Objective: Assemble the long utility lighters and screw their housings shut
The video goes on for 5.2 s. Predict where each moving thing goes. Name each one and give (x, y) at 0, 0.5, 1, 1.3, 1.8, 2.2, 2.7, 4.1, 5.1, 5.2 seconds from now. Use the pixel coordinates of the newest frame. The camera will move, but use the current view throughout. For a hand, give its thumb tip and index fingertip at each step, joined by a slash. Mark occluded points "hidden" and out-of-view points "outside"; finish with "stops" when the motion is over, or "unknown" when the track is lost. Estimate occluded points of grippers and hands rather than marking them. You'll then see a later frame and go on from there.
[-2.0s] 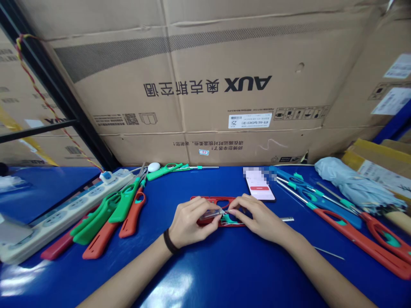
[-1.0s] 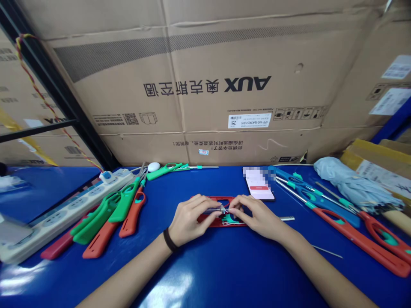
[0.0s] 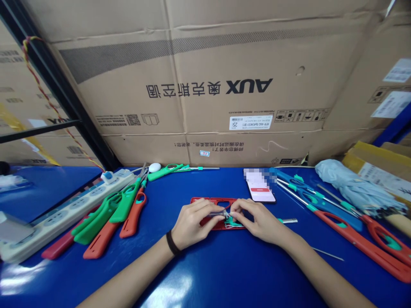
red lighter housing cover: (218, 202) (218, 202) (218, 202) (218, 202) (218, 202) (218, 202) (218, 202) (215, 203) (219, 215) (220, 215)
clear lighter fuel tank: (216, 214) (216, 215) (215, 211) (215, 212) (213, 216) (212, 225) (211, 225) (205, 222) hidden hidden
left hand: (221, 217)/(225, 211) (222, 219)/(225, 212) (221, 215)/(225, 209) (220, 215)/(224, 209) (206, 244)/(210, 212) (206, 235)/(207, 219) (207, 236)/(208, 218) (197, 207)/(200, 201) (204, 223)/(204, 211) (204, 225)/(204, 212)
right hand: (232, 214)/(234, 219) (232, 214)/(234, 221) (232, 213)/(231, 216) (231, 214)/(230, 215) (230, 216)/(230, 219) (228, 222)/(228, 225) (228, 224)/(225, 225) (237, 209)/(233, 203) (239, 226)/(245, 218) (243, 227)/(245, 220)

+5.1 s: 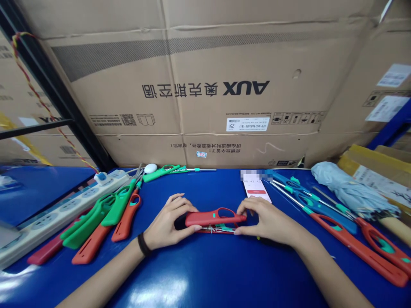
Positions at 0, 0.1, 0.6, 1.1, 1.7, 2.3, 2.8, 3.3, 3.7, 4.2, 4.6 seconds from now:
red lighter body with metal nozzle: (222, 230) (222, 230) (222, 231) (221, 232) (220, 233) (220, 233) (221, 237) (222, 238) (224, 238) (234, 233) (235, 236)
red lighter housing cover: (215, 218) (216, 218) (217, 224) (216, 224) (215, 225) (216, 227) (216, 231) (216, 230) (218, 231) (228, 228) (230, 231)
left hand: (200, 226)/(199, 214) (200, 228)/(200, 215) (201, 234)/(203, 218) (200, 234)/(203, 219) (196, 237)/(202, 219) (200, 237)/(205, 221) (200, 244)/(205, 225) (201, 246)/(207, 223) (204, 236)/(208, 223) (220, 236)/(224, 224) (221, 240)/(224, 225)
right hand: (235, 229)/(241, 221) (239, 230)/(241, 223) (242, 235)/(244, 228) (239, 233)/(241, 227) (240, 231)/(241, 227) (242, 233)/(244, 229) (243, 240)/(248, 235) (244, 242)/(249, 240) (244, 237)/(247, 238) (249, 232)/(247, 230) (248, 235)/(248, 233)

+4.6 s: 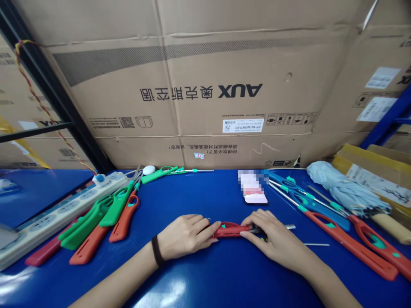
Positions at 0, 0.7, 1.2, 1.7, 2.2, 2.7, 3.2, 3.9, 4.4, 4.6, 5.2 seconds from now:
red lighter body with metal nozzle: (230, 234) (231, 238) (232, 236) (231, 232) (225, 228) (221, 233) (222, 236) (222, 223) (224, 228) (224, 229) (223, 234)
red lighter housing cover: (225, 230) (227, 234) (227, 232) (226, 229) (220, 225) (217, 231) (218, 234) (217, 218) (219, 225) (219, 226) (219, 231)
left hand: (216, 238)/(220, 224) (220, 243)/(218, 237) (220, 241)/(219, 230) (221, 237)/(222, 227) (215, 231)/(221, 226) (225, 238)/(221, 227) (224, 239)/(219, 235) (210, 229)/(199, 218) (214, 237)/(201, 230) (215, 236)/(208, 223) (221, 240)/(221, 230)
right hand: (243, 234)/(243, 232) (240, 241)/(237, 235) (240, 241)/(237, 231) (247, 234)/(247, 229) (247, 231)/(243, 230) (234, 236)/(231, 227) (231, 235)/(230, 234) (242, 227)/(239, 221) (240, 231)/(238, 228) (240, 232)/(238, 230) (235, 237)/(232, 231)

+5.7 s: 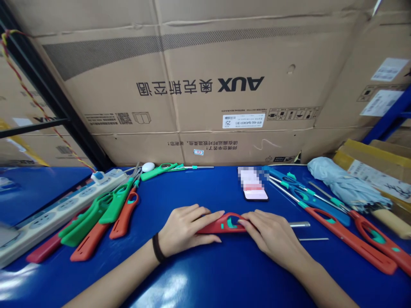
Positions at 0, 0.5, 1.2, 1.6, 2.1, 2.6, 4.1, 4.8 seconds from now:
red lighter body with metal nozzle: (225, 227) (226, 230) (226, 237) (228, 238) (224, 225) (224, 224) (220, 228) (219, 233)
red lighter housing cover: (220, 223) (222, 226) (223, 233) (225, 235) (220, 222) (220, 220) (216, 228) (217, 229)
left hand: (222, 240)/(223, 214) (221, 236)/(219, 221) (221, 241)/(220, 235) (224, 240)/(223, 232) (218, 227)/(215, 222) (220, 230)/(215, 220) (224, 239)/(221, 221) (221, 233)/(217, 229)
right hand: (241, 222)/(240, 223) (235, 233)/(231, 224) (233, 239)/(238, 243) (230, 242)/(229, 234) (241, 226)/(236, 211) (235, 225)/(235, 222) (230, 228)/(230, 222) (229, 232)/(226, 227)

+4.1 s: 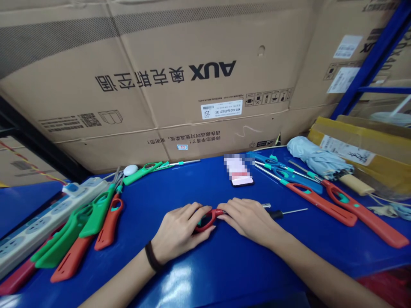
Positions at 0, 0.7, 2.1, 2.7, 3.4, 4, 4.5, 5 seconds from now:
red lighter body with metal nozzle: (209, 218) (209, 223) (215, 220) (215, 220) (216, 224) (216, 222) (215, 224) (218, 226)
red lighter housing cover: (205, 219) (206, 220) (212, 217) (211, 218) (213, 222) (213, 219) (212, 222) (214, 223)
left hand: (214, 227)/(210, 211) (210, 223)/(207, 220) (211, 225)/(211, 212) (210, 225)/(211, 219) (212, 229)/(214, 225) stops
right hand: (219, 216)/(219, 210) (218, 220)/(216, 216) (222, 222)/(219, 211) (222, 221)/(222, 217) (222, 223)/(224, 221) (222, 226)/(218, 217) (221, 225)/(218, 221) (220, 228)/(219, 223)

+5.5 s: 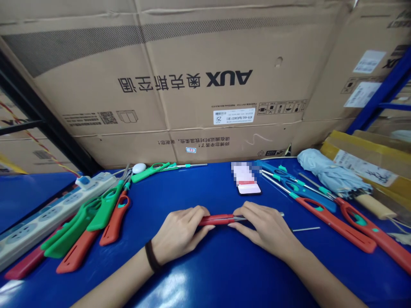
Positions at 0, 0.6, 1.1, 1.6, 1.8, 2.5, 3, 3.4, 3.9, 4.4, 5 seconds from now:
red lighter body with metal nozzle: (220, 222) (216, 227) (220, 223) (219, 221) (219, 223) (220, 222) (219, 229) (217, 229) (216, 225) stops
red lighter housing cover: (216, 218) (213, 224) (216, 220) (215, 218) (215, 220) (215, 220) (214, 226) (212, 226) (211, 222) (208, 221) (210, 219)
left hand: (213, 227)/(210, 220) (215, 231)/(215, 226) (214, 233)/(213, 217) (212, 228)/(210, 219) (211, 228)/(209, 222) (213, 228)/(212, 221) (215, 238)/(214, 221) (213, 238)/(217, 223) (210, 234)/(213, 220) stops
right hand: (232, 222)/(234, 218) (231, 227)/(225, 224) (232, 227)/(229, 223) (231, 225)/(230, 219) (231, 226)/(229, 221) (232, 223)/(229, 219) (228, 239)/(225, 220) (229, 228)/(226, 223) (226, 229)/(226, 221) (225, 226)/(225, 225) (225, 221)/(224, 218)

